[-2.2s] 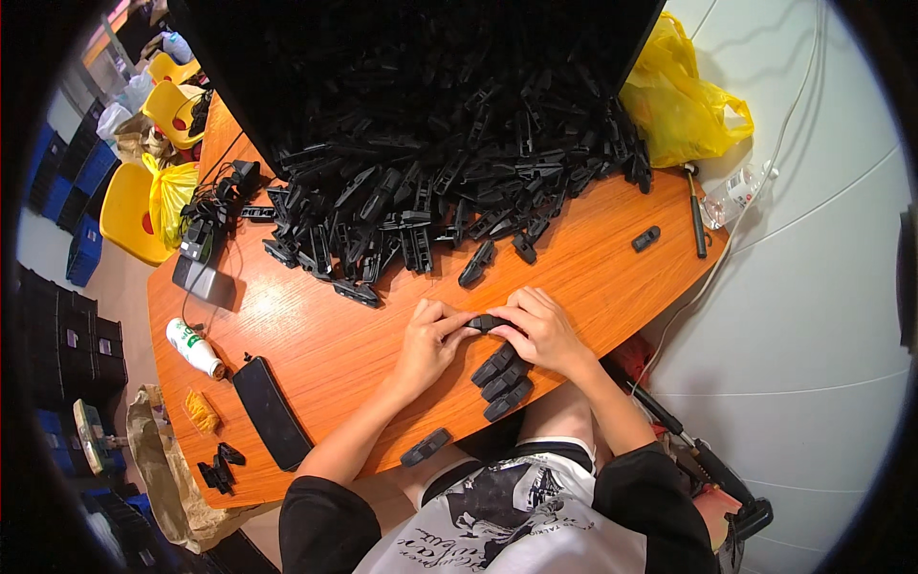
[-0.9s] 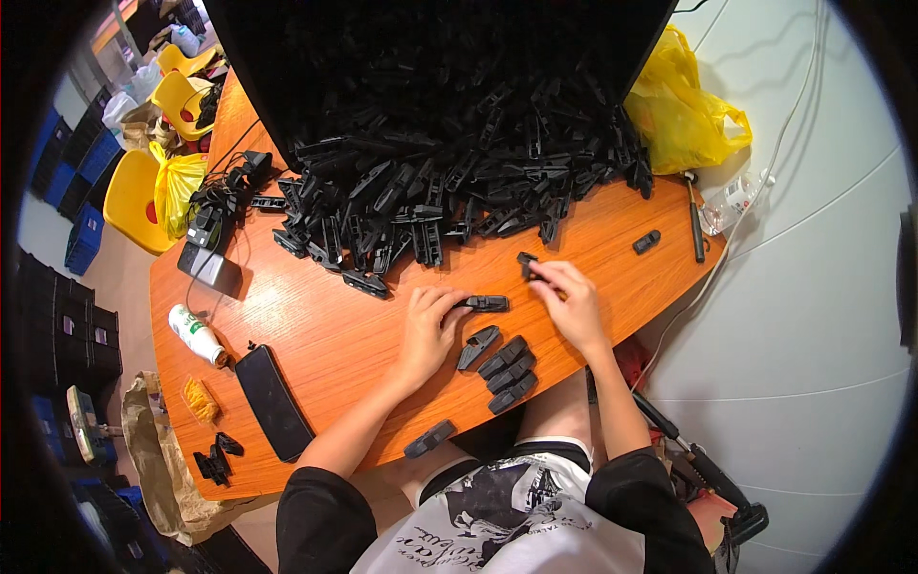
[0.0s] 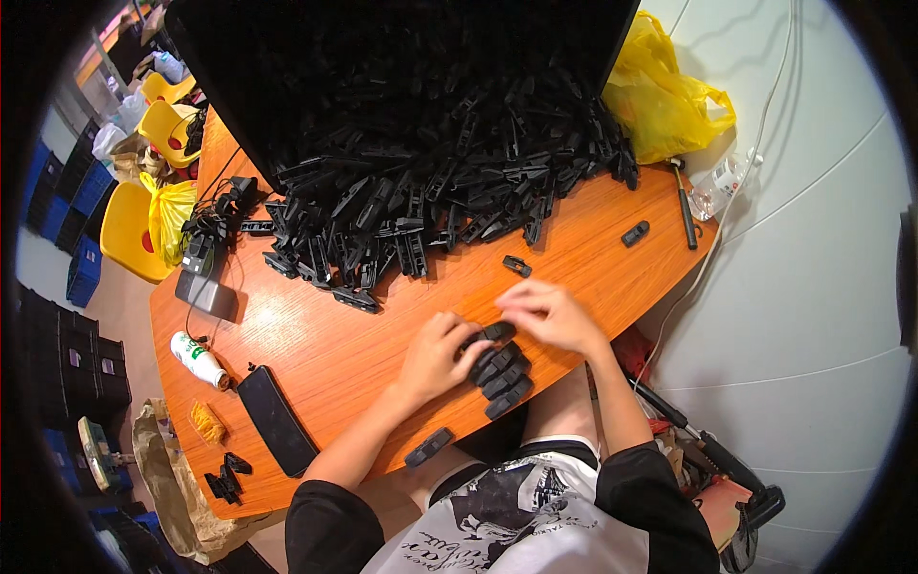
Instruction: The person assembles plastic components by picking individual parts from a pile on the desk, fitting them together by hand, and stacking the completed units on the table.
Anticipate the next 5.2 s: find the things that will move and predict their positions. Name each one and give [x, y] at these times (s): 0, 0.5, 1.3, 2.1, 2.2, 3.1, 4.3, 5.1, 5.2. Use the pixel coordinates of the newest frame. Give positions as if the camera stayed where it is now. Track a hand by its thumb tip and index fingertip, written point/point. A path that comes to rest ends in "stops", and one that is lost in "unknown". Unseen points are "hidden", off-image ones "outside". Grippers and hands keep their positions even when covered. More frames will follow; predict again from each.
black assembled plastic clip: [475, 353] [503, 405] stops
black plastic clip body: [493, 334] [519, 367] stops
small black plastic insert: [516, 265] [516, 265] [494, 316] hidden hidden hidden hidden hidden hidden
black plastic clip body: [534, 230] [531, 242] [491, 318] [488, 327] [498, 334] [491, 374] stops
black plastic clip body: hidden hidden hidden hidden hidden [468, 317] [486, 318] [485, 336] [484, 336]
small black plastic insert: hidden [540, 223] [540, 223] [540, 223] [540, 223] [542, 222] [497, 312] hidden hidden
left hand: [484, 345]/[475, 332] [474, 330]/[474, 299] [468, 328]/[467, 312] [471, 337]/[474, 321] [482, 345]/[483, 332] [469, 323]/[470, 305] [465, 330]/[468, 311] [473, 345]/[484, 326] [468, 350]/[478, 327]
right hand: [505, 326]/[498, 314] [544, 254]/[540, 243] [511, 327]/[511, 305] [500, 313]/[493, 296] [511, 247]/[515, 233] [532, 226]/[547, 214] [511, 322]/[505, 300] [614, 178]/[621, 162] [609, 172]/[620, 148]

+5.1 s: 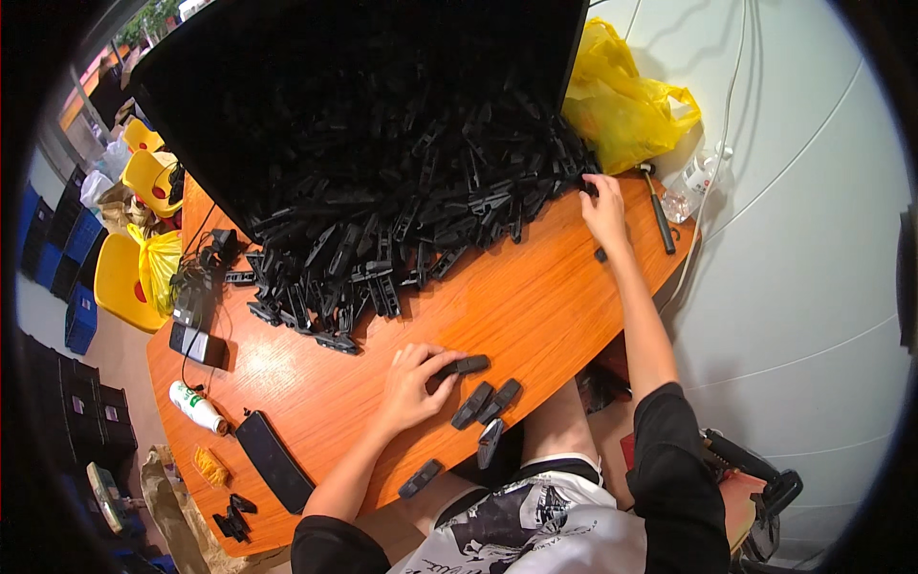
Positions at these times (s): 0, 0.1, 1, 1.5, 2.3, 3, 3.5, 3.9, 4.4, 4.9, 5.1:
black plastic clip body: [499, 402] [499, 402] [494, 433] hidden hidden hidden hidden hidden hidden hidden hidden
black plastic clip body: [472, 405] [472, 405] [478, 438] hidden hidden hidden hidden hidden hidden hidden hidden
black plastic clip body: [463, 367] [462, 367] [462, 422] hidden hidden hidden hidden hidden hidden hidden hidden
black plastic clip body: hidden hidden [511, 303] [510, 306] [467, 341] [460, 354] [463, 354] [463, 357] [480, 386] [478, 413] [478, 413]
black plastic clip body: hidden hidden [509, 254] [508, 256] [508, 256] [508, 256] [508, 256] [508, 256] [512, 245] [435, 323] [432, 335]
left hand: [453, 377]/[460, 358] [449, 382]/[456, 359] [489, 432]/[488, 420] [458, 369]/[461, 366] [445, 353]/[445, 330] [450, 364]/[446, 343] [448, 366]/[446, 348] [448, 368]/[447, 349] [463, 392]/[459, 377] [436, 345]/[434, 327] [432, 350]/[424, 328]
right hand: [579, 193]/[584, 176] [574, 187]/[582, 162] [518, 271]/[525, 240] [538, 264]/[542, 254] [481, 347]/[488, 336] [485, 346]/[475, 332] [489, 362]/[482, 341] [485, 365]/[477, 343] [485, 273]/[494, 259] [440, 355]/[446, 336] [453, 348]/[457, 330]

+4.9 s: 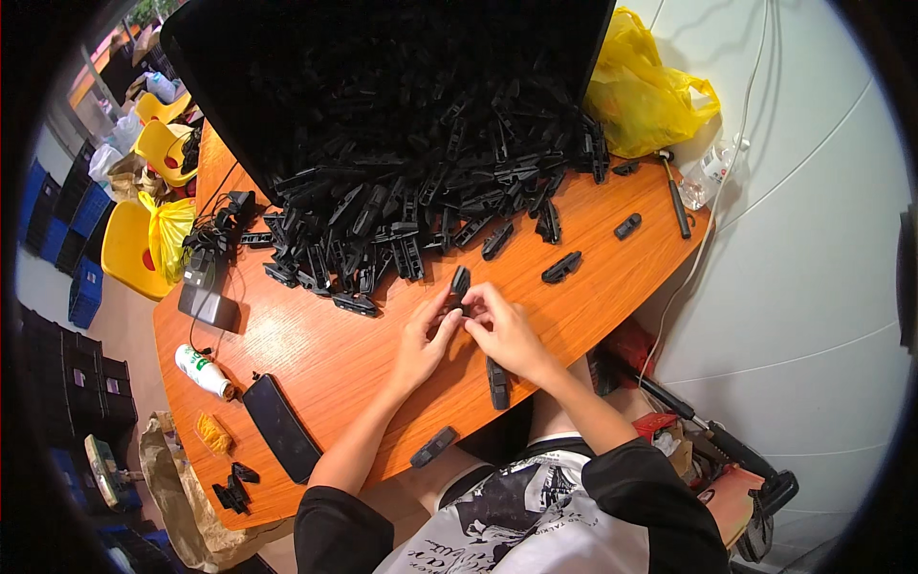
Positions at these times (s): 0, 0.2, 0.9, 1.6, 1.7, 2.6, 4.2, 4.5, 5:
black assembled plastic clip: [433, 446] [433, 446] [433, 446] [433, 446] [433, 446] [433, 446] [435, 442] [463, 474] hidden
black plastic clip body: [498, 383] [498, 383] [498, 383] [498, 383] [498, 383] [498, 383] [446, 394] hidden hidden
black plastic clip body: [458, 288] [453, 301] [471, 319] [475, 313] [474, 315] [477, 317] hidden hidden hidden
small black plastic insert: hidden hidden [508, 266] [501, 279] [503, 293] [485, 315] hidden hidden hidden
right hand: [461, 322]/[467, 303] [473, 317]/[478, 298] [512, 268]/[517, 258] [498, 289]/[504, 267] [504, 306]/[500, 280] [503, 322]/[489, 305] [437, 421]/[426, 399] [465, 446]/[454, 431] [466, 362]/[458, 341]

